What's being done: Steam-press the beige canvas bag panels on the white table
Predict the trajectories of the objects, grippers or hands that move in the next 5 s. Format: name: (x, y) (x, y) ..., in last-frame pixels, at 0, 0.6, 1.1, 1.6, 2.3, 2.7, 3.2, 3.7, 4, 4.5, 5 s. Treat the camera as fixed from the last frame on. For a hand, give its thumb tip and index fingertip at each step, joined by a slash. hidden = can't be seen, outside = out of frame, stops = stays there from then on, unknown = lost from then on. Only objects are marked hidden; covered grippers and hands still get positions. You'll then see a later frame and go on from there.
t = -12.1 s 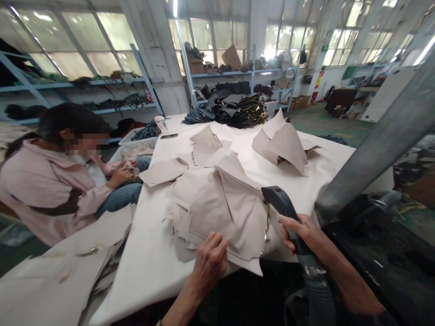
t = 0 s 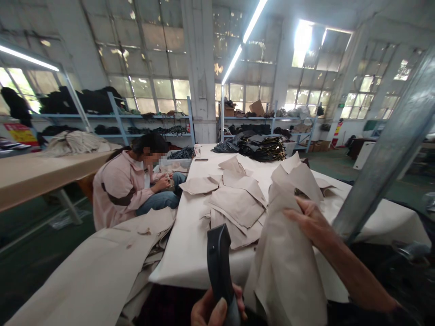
black handheld steamer with hose: hidden hidden (231, 280) (248, 280) (241, 267) (238, 258) (243, 266) (249, 274) (247, 265) (231, 271) (245, 283)
beige canvas bag panel with zip pocket: (285, 254) (261, 224) (265, 229) (265, 230) (271, 238) stops
right hand: (283, 212)/(276, 203) (246, 245)/(234, 236) (260, 264)/(253, 258) (264, 242)/(262, 236) (266, 244)/(263, 244) stops

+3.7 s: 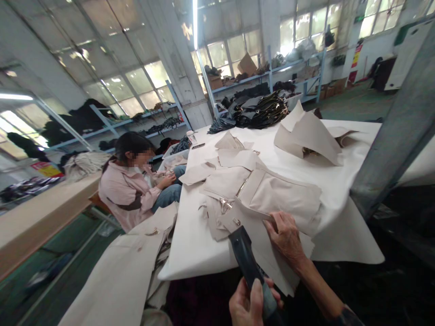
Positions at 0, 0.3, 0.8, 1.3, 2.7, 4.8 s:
black handheld steamer with hose: (248, 264) (244, 256) (222, 270) (244, 275) (244, 272) (273, 322)
beige canvas bag panel with zip pocket: (277, 213) (277, 211) (275, 212) (277, 212) (288, 223) outside
left hand: (259, 278)/(270, 285) (251, 257)/(258, 262) (231, 280)/(240, 282) (251, 280)/(263, 288) (258, 295)/(267, 298) outside
right hand: (266, 220)/(268, 221) (266, 220)/(268, 222) (267, 220)/(268, 222) (267, 221)/(268, 221) (265, 263)/(255, 246) (288, 295)/(283, 300)

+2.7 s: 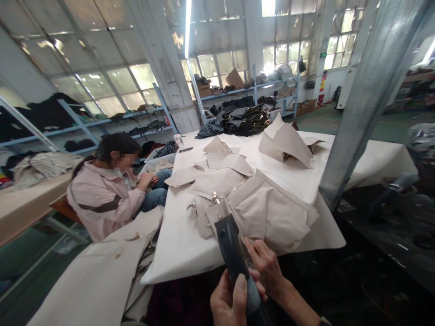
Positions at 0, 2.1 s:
black handheld steamer with hose: (233, 255) (259, 290)
beige canvas bag panel with zip pocket: (271, 216) (247, 301)
left hand: (246, 270)/(253, 276) (276, 325)/(286, 324)
right hand: (251, 252)/(242, 239) (270, 267)/(267, 274)

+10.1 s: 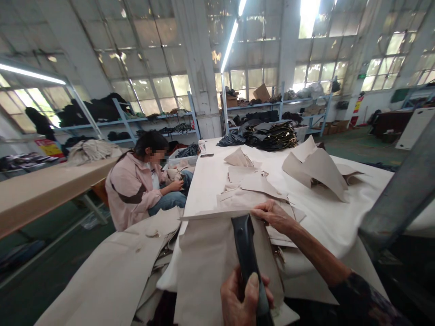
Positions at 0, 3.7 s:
beige canvas bag panel with zip pocket: (221, 263) (213, 226)
right hand: (252, 210)/(261, 220) (227, 235)/(238, 242)

